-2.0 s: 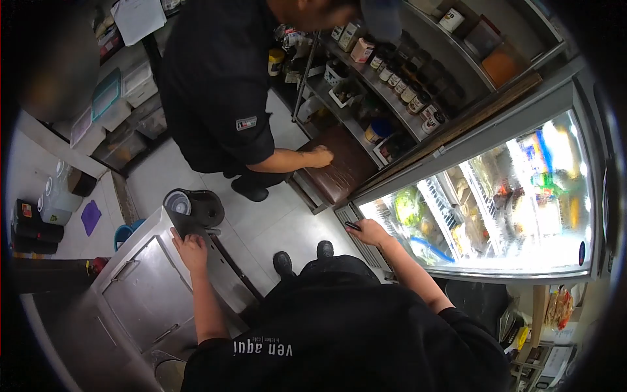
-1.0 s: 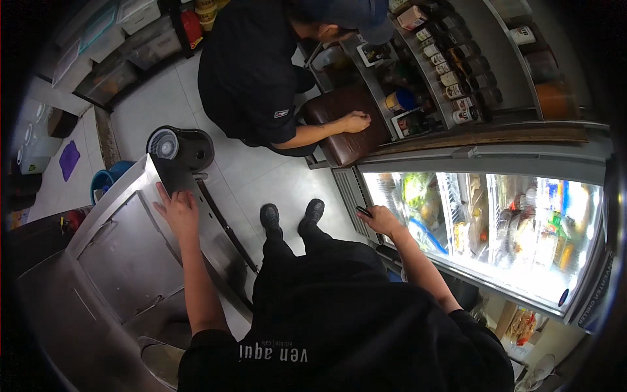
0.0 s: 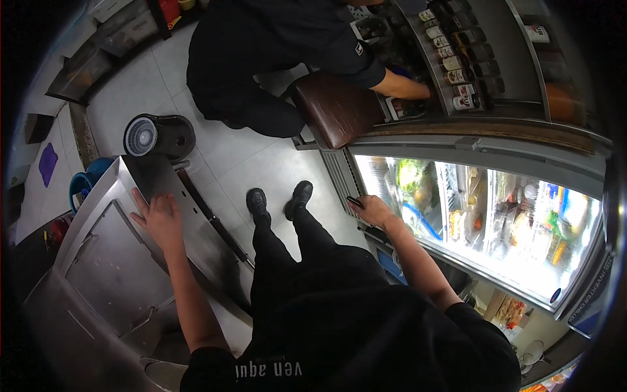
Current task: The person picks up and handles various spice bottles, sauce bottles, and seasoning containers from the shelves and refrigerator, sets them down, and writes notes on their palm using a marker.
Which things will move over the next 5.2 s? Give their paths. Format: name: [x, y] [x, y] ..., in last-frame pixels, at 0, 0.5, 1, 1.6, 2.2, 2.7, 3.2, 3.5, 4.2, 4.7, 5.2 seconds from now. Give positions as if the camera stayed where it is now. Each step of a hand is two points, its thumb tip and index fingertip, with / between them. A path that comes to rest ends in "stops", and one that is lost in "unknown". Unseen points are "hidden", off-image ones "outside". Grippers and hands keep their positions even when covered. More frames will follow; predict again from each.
black marker pen: [356, 202] [355, 202] [354, 199] [401, 174] [433, 85] [399, 63] hidden hidden hidden [413, 75] [491, 96]
Lea & Perrins sauce bottle with orange label: hidden hidden hidden hidden hidden hidden hidden hidden hidden [388, 73] [442, 108]
left hand: [168, 197]/[165, 195] [167, 197]/[164, 195] [168, 196]/[165, 195] [168, 195]/[164, 194] [163, 190]/[147, 171] [159, 190]/[141, 175] [155, 193]/[138, 178] [156, 191]/[139, 175] [159, 189]/[142, 172] [157, 198]/[138, 177] [383, 100]/[366, 86]
right hand: [350, 204]/[358, 207] [349, 203]/[358, 207] [349, 201]/[357, 205] [397, 175]/[401, 179] [434, 88]/[437, 90] [405, 59]/[406, 62] [415, 65]/[416, 70] [415, 65]/[417, 72] [418, 69]/[417, 74] [411, 68]/[411, 71] [479, 87]/[475, 89]

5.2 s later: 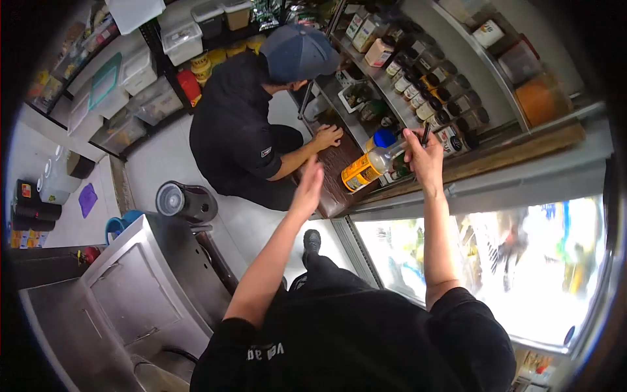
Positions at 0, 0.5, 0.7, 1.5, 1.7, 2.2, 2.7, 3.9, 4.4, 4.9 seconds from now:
black marker pen: [425, 134] [471, 149] [476, 151] [464, 163] [461, 163] [453, 187] [446, 191] [454, 189] stops
Lea & Perrins sauce bottle with orange label: [370, 167] [402, 195] [409, 205] [401, 217] [400, 217] [400, 227] [394, 222] [397, 211] stops
left hand: [316, 173]/[311, 161] [360, 204]/[376, 195] [375, 228]/[384, 205] [377, 245]/[376, 215] [377, 246]/[375, 215] [378, 246]/[376, 225] [367, 236]/[370, 224] [369, 234]/[363, 206] [369, 218]/[369, 203] [369, 222]/[368, 205]
right hand: [406, 131]/[406, 134] [462, 147]/[450, 128] [469, 150]/[455, 130] [455, 162]/[444, 144] [452, 163]/[441, 145] [446, 184]/[441, 166] [433, 183]/[434, 173] [442, 181]/[444, 172] stops

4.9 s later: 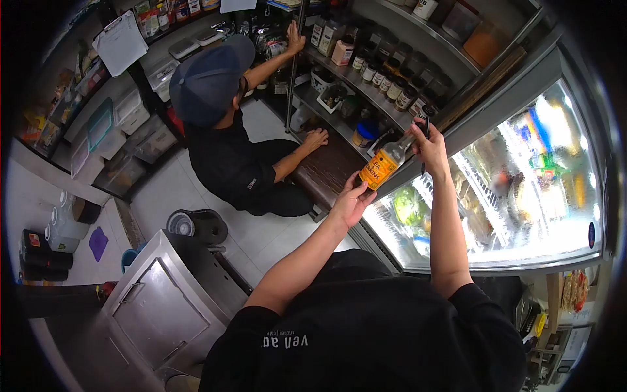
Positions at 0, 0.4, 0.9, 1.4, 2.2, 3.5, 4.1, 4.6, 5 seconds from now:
black marker pen: [426, 131] [426, 135] [423, 138] [415, 141] [392, 168] hidden hidden [362, 137] [350, 141]
Lea & Perrins sauce bottle with orange label: [386, 163] [384, 168] [380, 173] [376, 177] [355, 198] hidden hidden hidden hidden
left hand: [365, 182]/[360, 171] [367, 192]/[356, 175] [366, 200]/[354, 180] [364, 203]/[350, 185] [338, 195]/[353, 201] [185, 263]/[172, 265] [183, 267]/[170, 266] [185, 262]/[172, 263] [187, 260]/[173, 261]
right hand: [413, 125]/[413, 120] [415, 129]/[414, 120] [410, 132]/[412, 122] [402, 134]/[402, 128] [369, 180]/[370, 170] [378, 109]/[377, 113] [383, 106]/[379, 109] [360, 134]/[365, 129] [351, 144]/[351, 138]

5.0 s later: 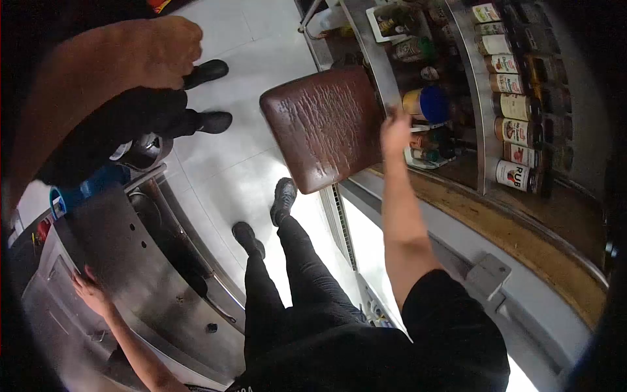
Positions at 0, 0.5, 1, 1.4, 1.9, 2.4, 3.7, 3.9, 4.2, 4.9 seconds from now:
black marker pen: [388, 111] [275, 257] [339, 264] [337, 275] [328, 279] [333, 290] [323, 295] [320, 296] [319, 292] [316, 292]
left hand: [85, 267]/[73, 268] [80, 281]/[72, 278] [87, 287]/[84, 287] [154, 313]/[149, 315] [115, 334]/[115, 328] [114, 327]/[122, 328] [126, 322]/[127, 325] stops
right hand: [387, 117]/[393, 106] [274, 259]/[282, 253] [343, 275]/[347, 265] [338, 284]/[344, 274] [328, 291]/[335, 276] [331, 301]/[342, 289] [330, 304]/[332, 295] [325, 305]/[329, 296] [322, 300]/[326, 292] [318, 301]/[324, 292]

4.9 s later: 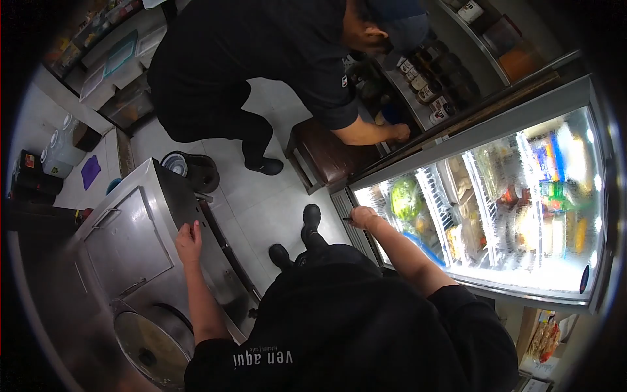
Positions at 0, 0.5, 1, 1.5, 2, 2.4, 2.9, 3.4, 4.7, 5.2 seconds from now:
black marker pen: [347, 219] [348, 221] [349, 222] [344, 220] [341, 220] [333, 220] [334, 218] [338, 220] [340, 219] [345, 209]
right hand: [350, 224]/[352, 219] [353, 225]/[355, 222] [354, 225]/[354, 222] [346, 224]/[349, 220] [342, 225]/[344, 221] [336, 224]/[337, 221] [337, 222]/[338, 218] [341, 224]/[342, 221] [341, 224]/[343, 219] [347, 213]/[351, 212]

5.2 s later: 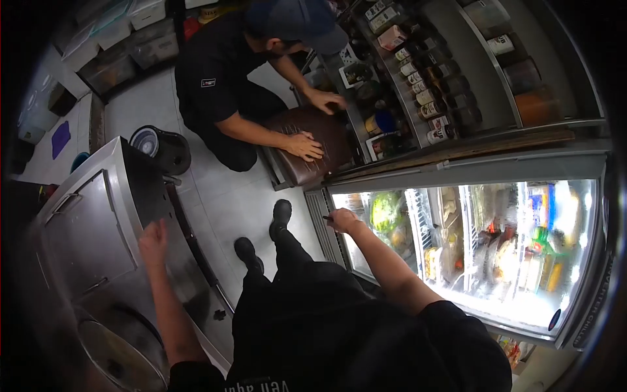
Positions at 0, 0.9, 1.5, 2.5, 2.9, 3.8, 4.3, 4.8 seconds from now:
black marker pen: [327, 218] hidden hidden hidden hidden [336, 181] [334, 187] [332, 185]
left hand: [161, 221]/[155, 234] [157, 221]/[156, 216] [158, 223]/[159, 221] unknown
right hand: [329, 223]/[332, 221] [389, 119]/[390, 124] [394, 118]/[394, 123] unknown

